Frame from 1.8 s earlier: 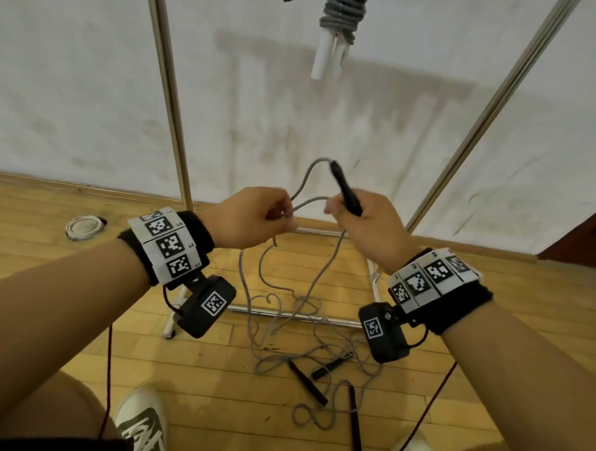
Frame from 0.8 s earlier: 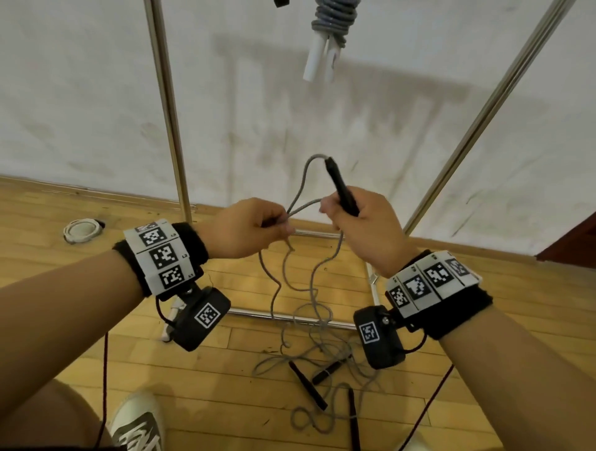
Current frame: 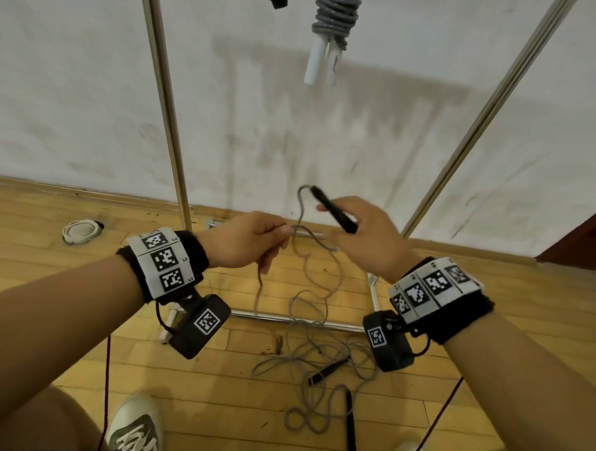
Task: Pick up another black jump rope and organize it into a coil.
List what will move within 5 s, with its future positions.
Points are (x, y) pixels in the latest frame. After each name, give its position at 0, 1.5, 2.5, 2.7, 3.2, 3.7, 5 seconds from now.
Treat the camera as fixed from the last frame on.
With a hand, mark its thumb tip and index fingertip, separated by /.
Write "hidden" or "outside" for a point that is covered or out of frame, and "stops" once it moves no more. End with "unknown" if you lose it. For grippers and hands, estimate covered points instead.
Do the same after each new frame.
black-handled jump rope with gray cord: (335, 211) (346, 234) (316, 209) (319, 200) (312, 178) (297, 178) (326, 242)
left hand: (290, 228)/(282, 249) (277, 255)/(265, 250) (308, 242)/(312, 237) (303, 229)/(305, 235) (291, 207)/(299, 213) (285, 202)/(288, 210) (312, 254)/(294, 268)
right hand: (325, 228)/(317, 209) (336, 229)/(330, 232) (317, 202)/(317, 202) (319, 202)/(323, 200) (347, 202)/(346, 221) (313, 222)/(304, 223) (322, 265)/(320, 275)

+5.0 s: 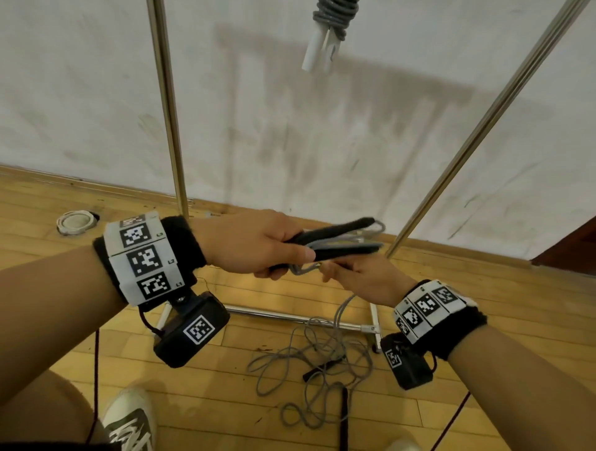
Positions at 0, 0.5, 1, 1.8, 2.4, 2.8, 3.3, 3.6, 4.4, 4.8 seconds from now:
black-handled jump rope with gray cord: (328, 241) (318, 269) (285, 227) (323, 237) (305, 295) (296, 217) (315, 268) (306, 297) (308, 239) (306, 301)
left hand: (314, 254)/(296, 267) (300, 277)/(281, 274) (286, 236)/(271, 249) (308, 255)/(292, 265) (290, 302)/(267, 305) (283, 233)/(271, 242) (297, 279)/(284, 287) (292, 304)/(270, 305) (293, 248)/(289, 259) (290, 307)/(270, 308)
right hand: (323, 264)/(320, 274) (317, 240)/(324, 249) (296, 244)/(292, 242) (311, 273)/(308, 285) (302, 254)/(315, 266) (310, 253)/(296, 246) (316, 274)/(314, 281) (304, 264)/(329, 260) (308, 259)/(304, 274) (306, 276)/(327, 283)

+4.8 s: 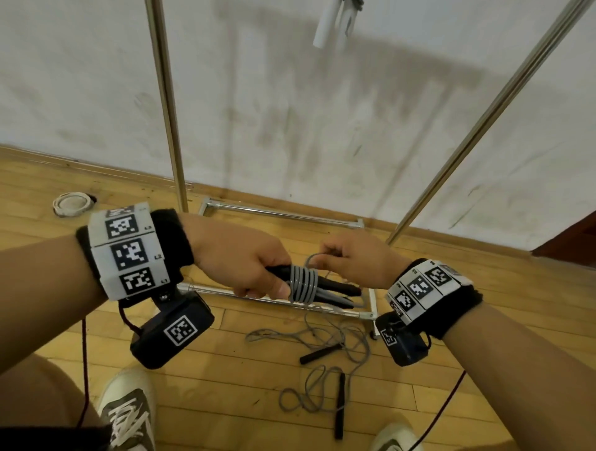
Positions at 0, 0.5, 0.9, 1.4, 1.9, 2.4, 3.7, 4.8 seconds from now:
black-handled jump rope with gray cord: (305, 285) (295, 214) (314, 223) (308, 270) (295, 190) (320, 253) (320, 249) (313, 203)
left hand: (289, 289)/(268, 290) (283, 226)/(268, 235) (295, 232)/(285, 241) (291, 278)/(273, 281) (281, 204)/(268, 217) (297, 262)/(283, 269) (301, 261)/(289, 271) (297, 217)/(287, 231)
right hand: (305, 260)/(327, 266) (321, 237)/(311, 232) (319, 242)/(313, 259) (323, 224)/(348, 238) (326, 241)/(310, 228) (327, 227)/(319, 228) (326, 247)/(327, 258) (310, 232)/(301, 259)

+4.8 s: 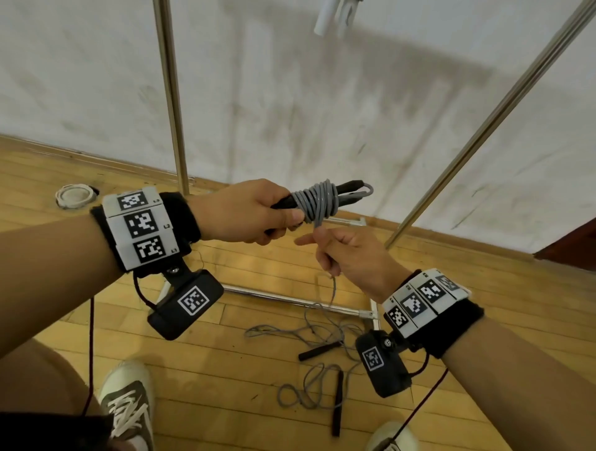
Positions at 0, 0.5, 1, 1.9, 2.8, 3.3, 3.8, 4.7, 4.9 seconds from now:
black-handled jump rope with gray cord: (317, 200) (326, 264) (306, 219) (327, 229) (305, 211) (322, 186) (319, 223) (300, 205) (299, 205)
left hand: (300, 213)/(290, 227) (306, 271)/(287, 278) (300, 228)/(279, 238) (310, 237)/(300, 248) (297, 222)/(278, 234) (315, 197)/(302, 216) (323, 206)/(309, 247) (319, 216)/(294, 221) (316, 206)/(291, 219)
right hand: (313, 229)/(303, 256) (334, 266)/(338, 266) (324, 221)/(316, 216) (319, 253)/(313, 263) (317, 224)/(305, 219) (320, 213)/(320, 235) (308, 251)/(310, 217) (351, 201)/(348, 196) (348, 199)/(339, 197)

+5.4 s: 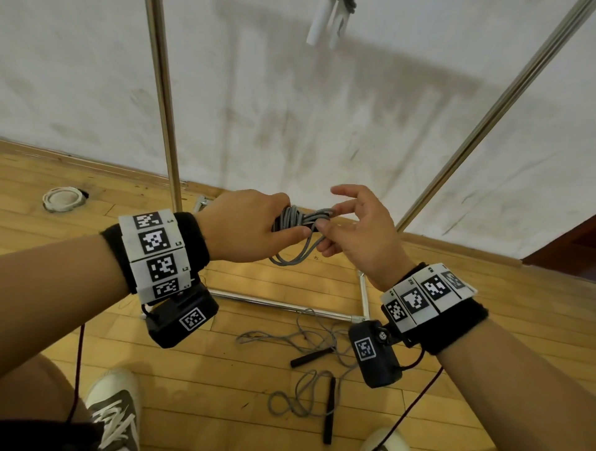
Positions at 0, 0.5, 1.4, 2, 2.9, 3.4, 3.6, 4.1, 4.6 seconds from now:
black-handled jump rope with gray cord: (293, 222) (294, 229) (293, 234) (285, 250) (298, 242) (343, 215) (378, 152) outside outside
left hand: (312, 228)/(278, 223) (319, 244)/(289, 237) (311, 243)/(281, 233) (316, 208)/(311, 235) (301, 226)/(317, 224) (401, 127)/(407, 128) (421, 28)/(445, 22) outside outside
right hand: (318, 222)/(327, 198) (314, 227)/(321, 220) (313, 221)/(311, 222) (328, 192)/(329, 197) (350, 164)/(348, 163) (398, 153)/(422, 124) (441, 88)/(466, 55) outside outside

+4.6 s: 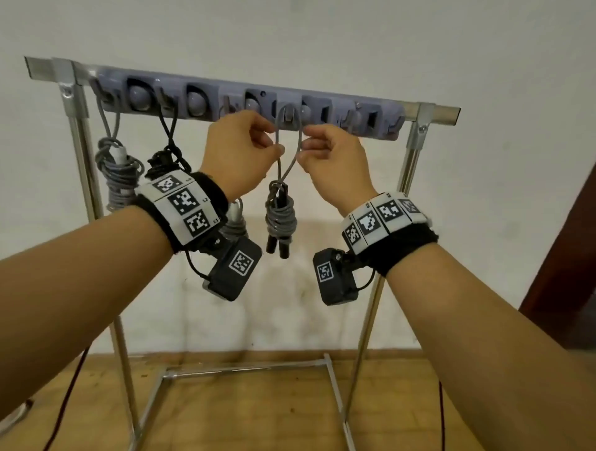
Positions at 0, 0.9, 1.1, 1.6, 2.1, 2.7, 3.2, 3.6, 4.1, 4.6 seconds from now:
black-handled jump rope with gray cord: (280, 216) hidden hidden hidden hidden (271, 275) stops
black-handled jump rope with gray cord: outside outside outside outside outside outside (318, 411) (352, 395) (261, 429) (248, 419)
left hand: (282, 142)/(275, 131) outside outside outside outside (253, 435)/(249, 402) outside (171, 407)/(168, 411) outside/(259, 445) (248, 443)/(251, 446)
right hand: (301, 154)/(304, 133) outside outside outside outside (272, 409)/(268, 406) (312, 384)/(306, 389) (342, 359)/(338, 355) (267, 387)/(266, 377) (261, 375)/(258, 376)

